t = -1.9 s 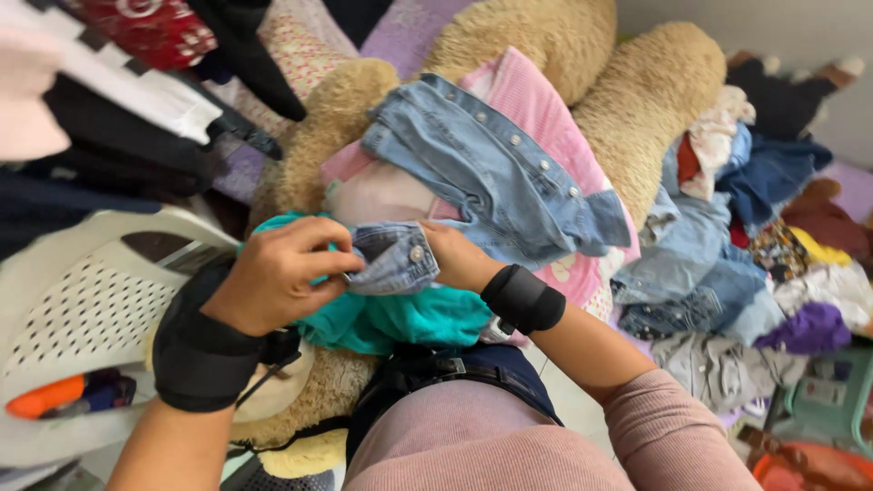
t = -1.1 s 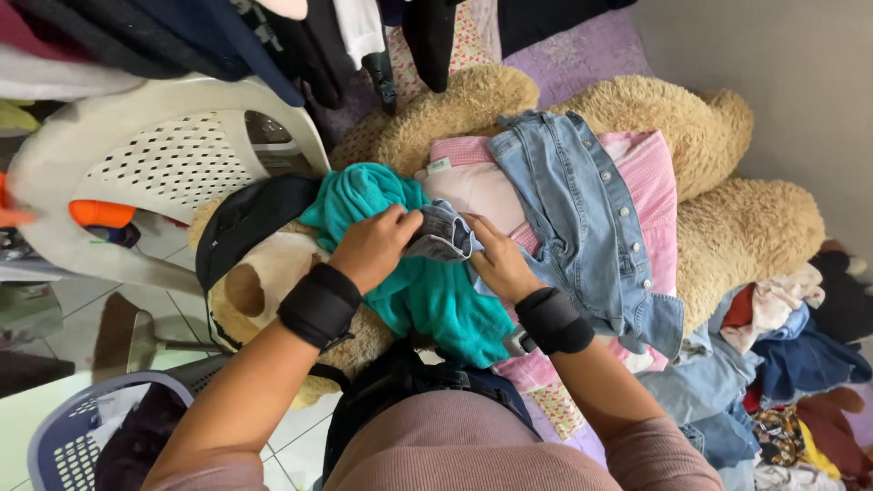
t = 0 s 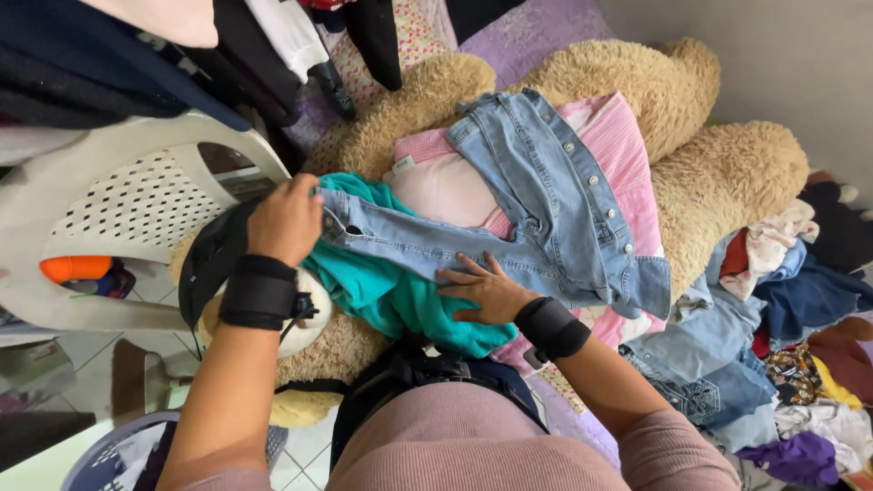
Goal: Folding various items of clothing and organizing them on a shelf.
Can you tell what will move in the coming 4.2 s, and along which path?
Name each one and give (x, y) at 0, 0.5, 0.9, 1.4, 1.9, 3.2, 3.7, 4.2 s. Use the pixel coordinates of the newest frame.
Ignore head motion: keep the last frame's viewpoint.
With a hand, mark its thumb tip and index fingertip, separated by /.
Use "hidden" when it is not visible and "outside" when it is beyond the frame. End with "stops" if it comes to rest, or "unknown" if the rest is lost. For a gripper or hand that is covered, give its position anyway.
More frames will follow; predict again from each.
light blue denim jacket: (539, 211) (541, 214) (546, 214) (554, 213) (590, 207) (589, 208) (574, 194) (603, 216)
left hand: (319, 195)/(312, 185) (344, 217)/(318, 186) (329, 219)/(303, 184) (372, 132)/(374, 100) (553, 127)/(546, 114) (567, 215)/(576, 180) (539, 255)/(584, 210) (560, 167)/(542, 141)
right hand: (458, 320)/(438, 289) (493, 230)/(487, 214) (503, 239)/(503, 218) (559, 319)/(566, 305) (617, 301)/(617, 303) (608, 292)/(636, 296) (590, 296)/(568, 313) (650, 309)/(649, 306)

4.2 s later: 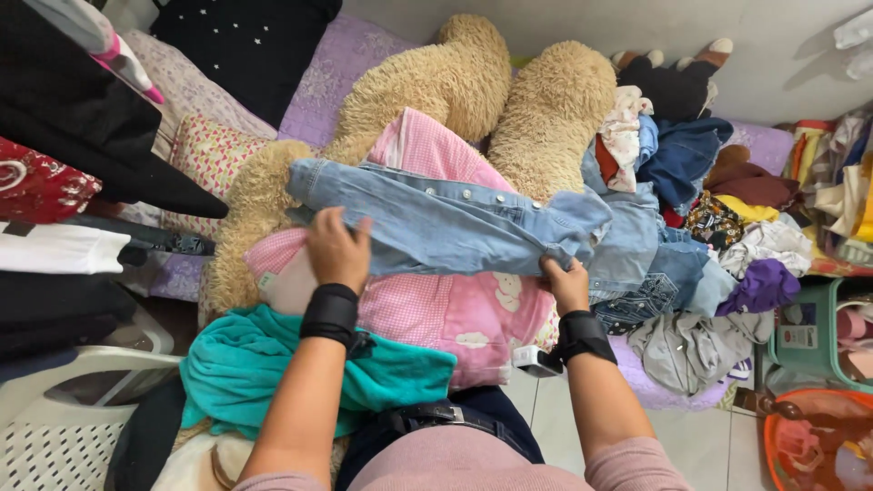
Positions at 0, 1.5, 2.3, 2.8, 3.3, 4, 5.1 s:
light blue denim jacket: (443, 221) (433, 230) (465, 227) (473, 242) (466, 240) (405, 255) (403, 270)
left hand: (369, 219)/(340, 208) (347, 217)/(298, 192) (391, 221)/(363, 190) (469, 265)/(446, 218) (458, 270)/(440, 228) (473, 335)/(459, 287) (421, 308)/(386, 295)
right hand: (544, 257)/(544, 253) (426, 262)/(439, 244) (529, 237)/(553, 214) (546, 259)/(544, 269) (533, 284)/(528, 286) (439, 323)/(417, 300) (450, 260)/(449, 221)

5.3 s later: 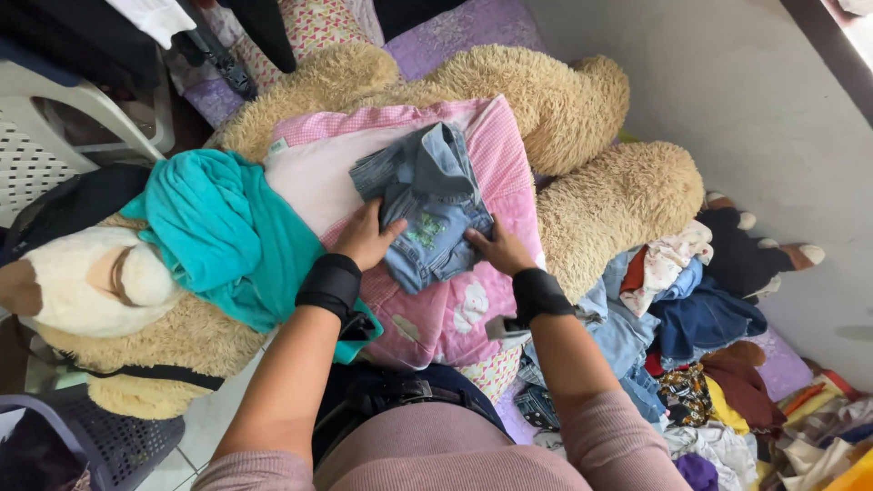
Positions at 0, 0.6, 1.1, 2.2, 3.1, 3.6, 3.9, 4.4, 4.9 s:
light blue denim jacket: (427, 205) (478, 235) (492, 216) (489, 210) (480, 224) (481, 210) (480, 210) (477, 205) (503, 232)
left hand: (404, 221)/(378, 198) (462, 257)/(431, 241) (448, 262)/(447, 253) (466, 262)/(456, 211) (443, 246)/(441, 212) (446, 277)/(477, 238) (448, 278)/(476, 240) (448, 281)/(467, 235) (452, 260)/(428, 239)
right hand: (465, 236)/(482, 219) (505, 275)/(512, 268) (518, 252)/(521, 255) (509, 243)/(510, 234) (518, 215)/(524, 215) (519, 202)/(562, 193) (472, 256)/(492, 216) (467, 246)/(491, 216) (524, 264)/(517, 265)

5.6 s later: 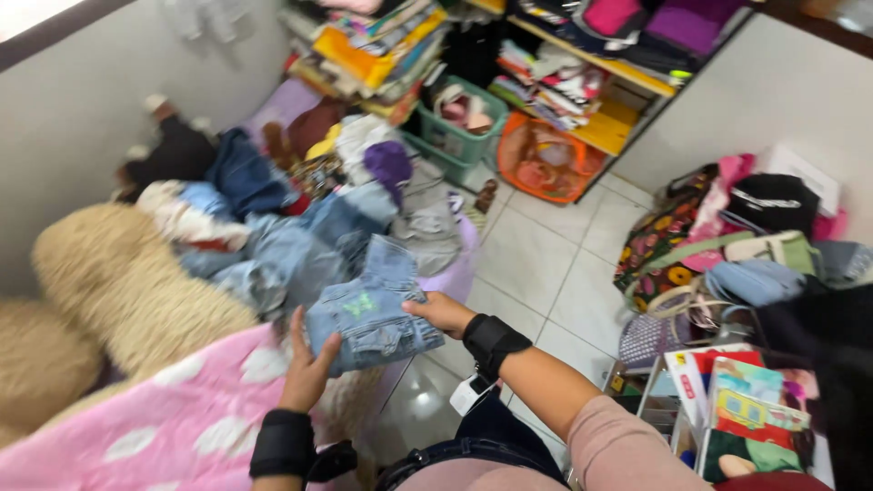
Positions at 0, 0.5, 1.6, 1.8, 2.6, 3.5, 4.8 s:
light blue denim jacket: (371, 311) (574, 160) outside outside outside outside outside
left hand: (333, 336)/(290, 307) (536, 168)/(547, 155) outside outside outside outside outside
right hand: (402, 307)/(394, 309) (611, 173)/(625, 166) outside outside outside outside outside

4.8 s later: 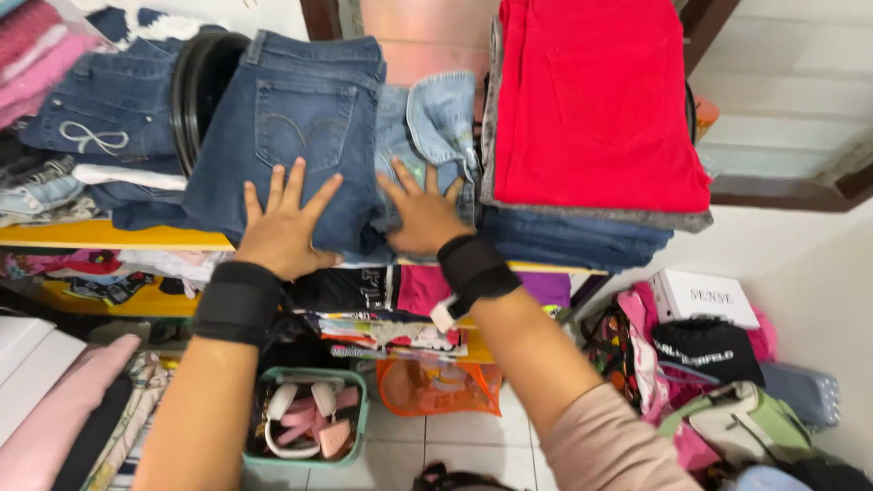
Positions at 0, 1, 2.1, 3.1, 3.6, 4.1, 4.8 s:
light blue denim jacket: (426, 143) (411, 146) (378, 165) (366, 167) hidden hidden hidden
left hand: (329, 261)/(341, 179) (407, 237)/(415, 176) (425, 230)/(416, 194) (403, 207)/(410, 167) outside outside outside
right hand: (397, 239)/(380, 173) (443, 254)/(422, 242) (469, 306)/(464, 262) (480, 307)/(471, 271) (399, 393)/(384, 368) outside outside

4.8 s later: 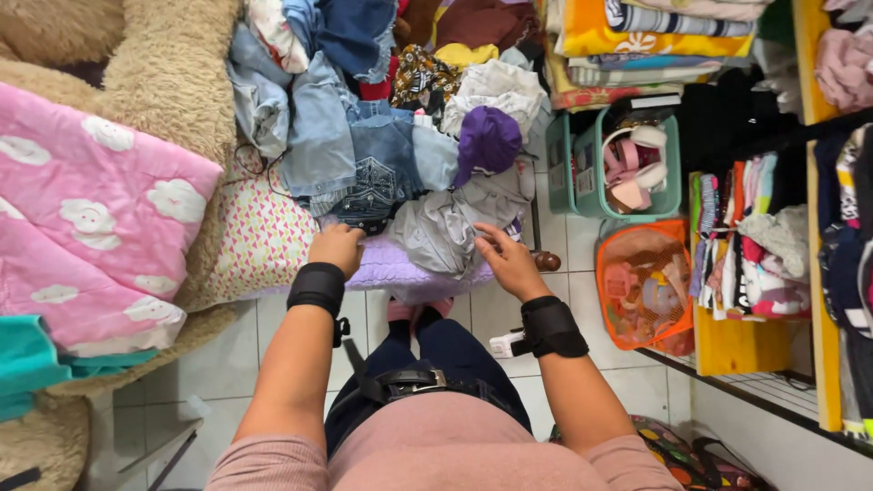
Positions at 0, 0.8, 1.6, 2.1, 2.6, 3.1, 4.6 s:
dark denim jeans with white stitching: (368, 195) (365, 177) (326, 88) (399, 139) (440, 202) (447, 281) (387, 226)
left hand: (360, 247)/(359, 235) (411, 181)/(411, 185) (330, 129)/(326, 121) (273, 190)/(292, 166) (413, 175)/(441, 107) (460, 246)/(474, 208) (356, 223)/(376, 187)
right hand: (477, 243)/(476, 224) (465, 244)/(477, 215) (443, 186)/(441, 201) (412, 166)/(440, 119) (465, 274)/(520, 194) (443, 345)/(555, 267) (412, 285)/(417, 259)

